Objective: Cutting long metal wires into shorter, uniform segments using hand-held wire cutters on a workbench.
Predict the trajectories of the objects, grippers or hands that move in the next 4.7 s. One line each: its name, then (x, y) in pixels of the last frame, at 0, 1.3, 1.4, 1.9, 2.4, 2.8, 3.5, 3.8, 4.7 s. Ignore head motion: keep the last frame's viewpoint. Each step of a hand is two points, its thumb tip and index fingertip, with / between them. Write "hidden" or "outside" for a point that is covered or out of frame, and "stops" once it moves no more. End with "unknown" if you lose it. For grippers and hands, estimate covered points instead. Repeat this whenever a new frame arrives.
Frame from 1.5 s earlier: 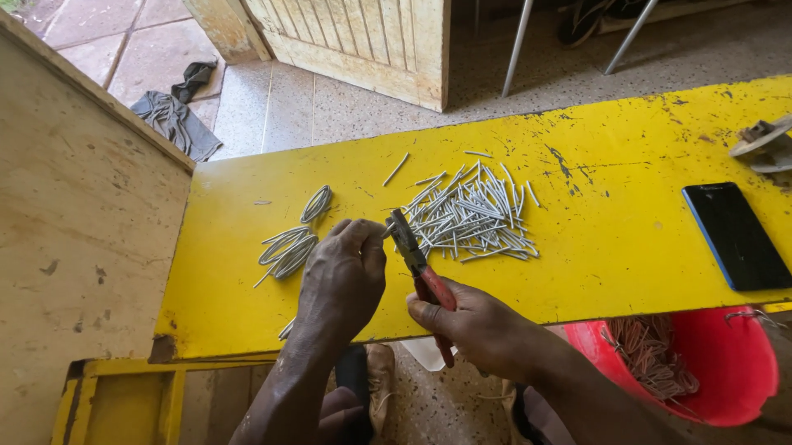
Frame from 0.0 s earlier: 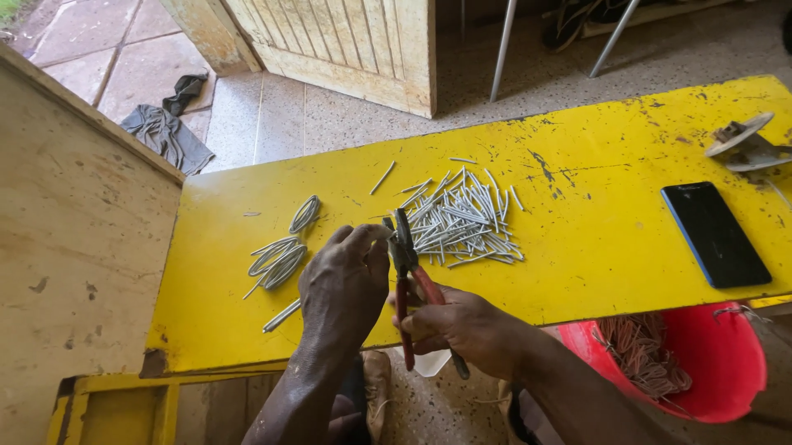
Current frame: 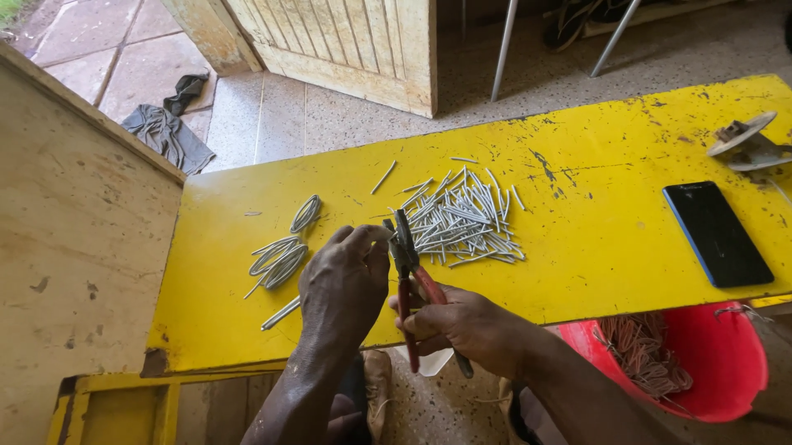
red-handled cutting pliers: (411, 272) (408, 271) (405, 268) (408, 269) (414, 266) (416, 261) (413, 276) (414, 270) (388, 253)
long coiled metal wire: (293, 305) (280, 278) (277, 276) (292, 285) (294, 317) (378, 219) (368, 237) (388, 236) (357, 225)
left hand: (383, 236)/(390, 236) (379, 238)/(383, 242) (378, 239)/(381, 240) (361, 251)/(387, 230) (364, 242)/(383, 224) (357, 236)/(373, 221) (360, 241)/(364, 245) (385, 235)/(386, 240) (352, 222)/(353, 234)
right hand: (403, 323)/(397, 310) (388, 294)/(410, 321) (386, 301)/(413, 329) (392, 304)/(383, 295) (397, 295)/(392, 277) (403, 300)/(395, 277) (414, 320)/(403, 294) (411, 317)/(401, 301) (389, 299)/(385, 292)

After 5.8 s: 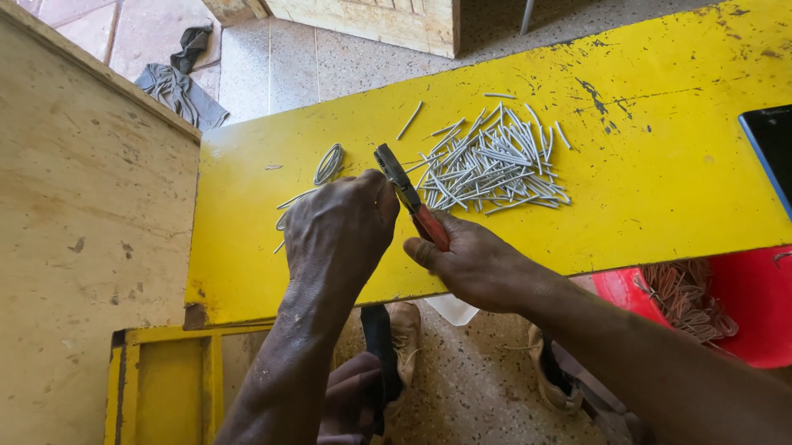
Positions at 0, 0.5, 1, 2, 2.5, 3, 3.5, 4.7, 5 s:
red-handled cutting pliers: (416, 208) (412, 231) (411, 219) (412, 244) stops
long coiled metal wire: (398, 177) (397, 195) (396, 185) (369, 217) (366, 217) (382, 184) (382, 180) (365, 195) (351, 197)
left hand: (386, 176)/(378, 200) (388, 199)/(378, 217) (383, 201)/(373, 214) (361, 204)/(366, 199) (332, 178)/(334, 172) (370, 169)/(384, 169) (386, 200)/(383, 186) (323, 156)/(358, 183) (307, 160)/(349, 188)
right hand: (415, 238)/(419, 235) (403, 251)/(409, 277) (422, 256)/(427, 262) (401, 255)/(430, 261) (403, 202)/(402, 219) (405, 212)/(407, 230) (454, 179)/(457, 192) (424, 182)/(433, 236) (413, 205)/(413, 258)

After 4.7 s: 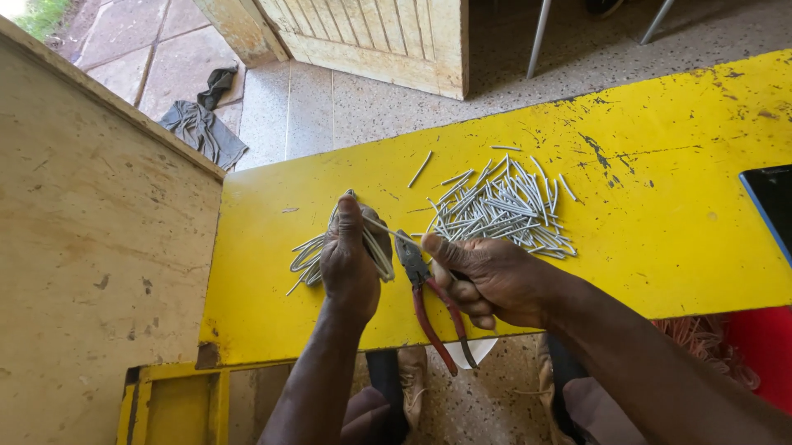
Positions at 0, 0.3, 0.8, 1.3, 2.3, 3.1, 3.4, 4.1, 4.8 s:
long coiled metal wire: (377, 242) (364, 244) (368, 247) (374, 218) (371, 203) (382, 248) (370, 237) (387, 233) (377, 216)
left hand: (338, 205)/(371, 230) (324, 208)/(362, 235) (338, 204)/(368, 233) (364, 212)/(382, 205) (356, 209)/(372, 187) (379, 244)/(401, 238) (346, 213)/(385, 199) (362, 219)/(419, 236) (357, 222)/(380, 204)
right hand: (433, 233)/(441, 285) (423, 254)/(422, 306) (433, 246)/(438, 297) (436, 229)/(429, 270) (432, 236)/(417, 284) (461, 221)/(453, 268) (460, 229)/(442, 262) (488, 194)/(479, 232) (451, 228)/(460, 269)

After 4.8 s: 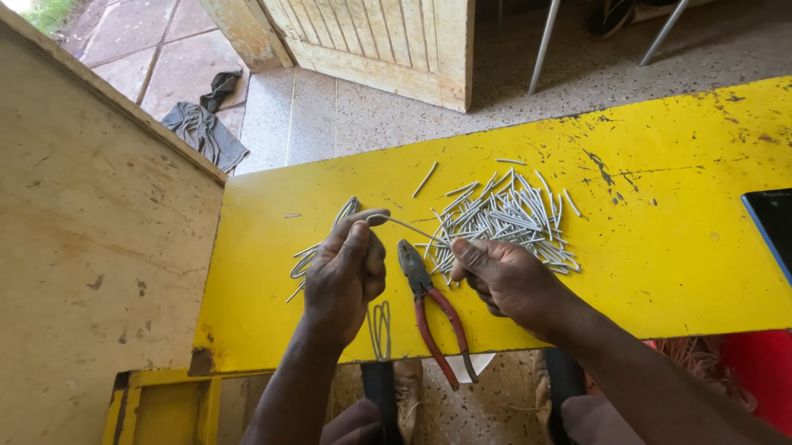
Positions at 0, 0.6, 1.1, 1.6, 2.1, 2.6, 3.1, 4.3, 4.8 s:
long coiled metal wire: (381, 222) (378, 235) (422, 221) (448, 238) (466, 255) (454, 238) (457, 249) (480, 284) (455, 292)
left hand: (360, 228)/(384, 211) (366, 254)/(383, 234) (403, 257)/(416, 232) (424, 269)/(436, 242) (437, 293)/(459, 263) (432, 279)/(444, 240) (433, 284)/(447, 249) (459, 320)/(484, 310) (424, 344)/(427, 357)
right hand: (454, 237)/(463, 278) (483, 225)/(485, 228) (540, 173)/(498, 171) (568, 149)/(519, 182) (570, 152)/(531, 188) (518, 181)/(474, 215) (502, 183)/(481, 222) (610, 142)/(576, 159) (615, 153)/(560, 166)

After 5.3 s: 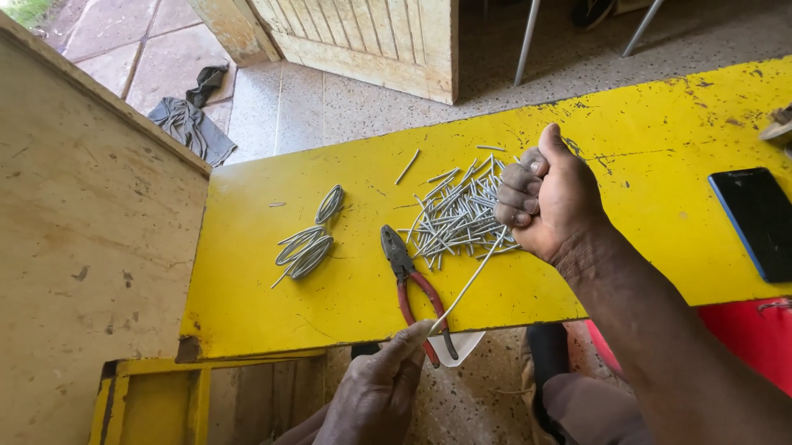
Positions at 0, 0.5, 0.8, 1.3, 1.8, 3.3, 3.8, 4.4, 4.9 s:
long coiled metal wire: (460, 297) (424, 284) (428, 293) (407, 252) (433, 243) (409, 273) (415, 254) (399, 236) (395, 250)
left hand: (420, 352)/(430, 329) (387, 331)/(403, 312) (390, 342)/(409, 330) (391, 294)/(411, 278) (428, 292)/(421, 256) (357, 262)/(389, 295) (397, 278)/(396, 275) (377, 261)/(359, 308) (367, 284)/(338, 324)
right hand: (554, 124)/(540, 169) (541, 130)/(518, 164) (524, 127)/(512, 171) (431, 195)/(409, 200) (489, 161)/(466, 168) (518, 141)/(500, 155) (480, 160)/(464, 172) (466, 170)/(457, 176) (477, 170)/(457, 180)

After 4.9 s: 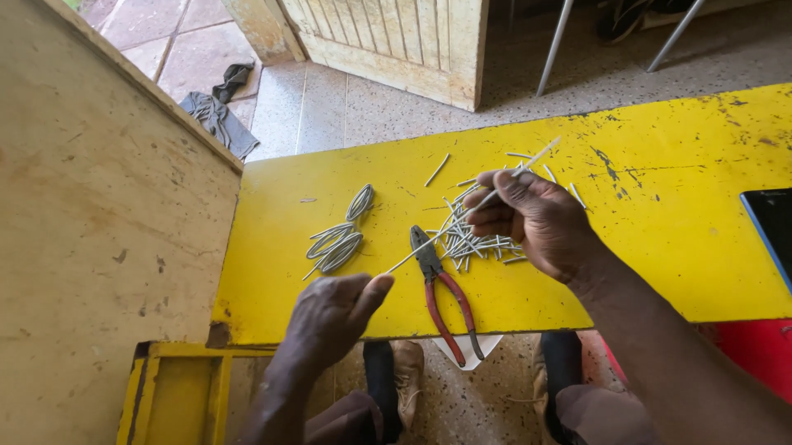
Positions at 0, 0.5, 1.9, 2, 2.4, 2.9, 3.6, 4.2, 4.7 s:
red-handled cutting pliers: (436, 278) (436, 278) (428, 281) (430, 269) (442, 265) (437, 265) (414, 265) (418, 267) (446, 259)
long coiled metal wire: (418, 250) (386, 267) (312, 333) (310, 334) (297, 349) (314, 333) (369, 214) (372, 214) (380, 223)
left hand: (389, 282)/(359, 319) (349, 301)/(317, 337) (388, 248)/(391, 252) (384, 250)/(388, 253) (366, 248)/(375, 249) (400, 249)/(405, 247) (360, 225)/(376, 234) (363, 225)/(375, 228) (378, 228)/(383, 236)
right hand: (503, 175)/(481, 184) (472, 212)/(495, 154) (442, 327)/(444, 313) (451, 297)/(452, 293) (476, 315)/(460, 307) (470, 319)/(453, 313) (467, 324)/(460, 311) (434, 280)/(454, 274) (465, 306)/(436, 292)

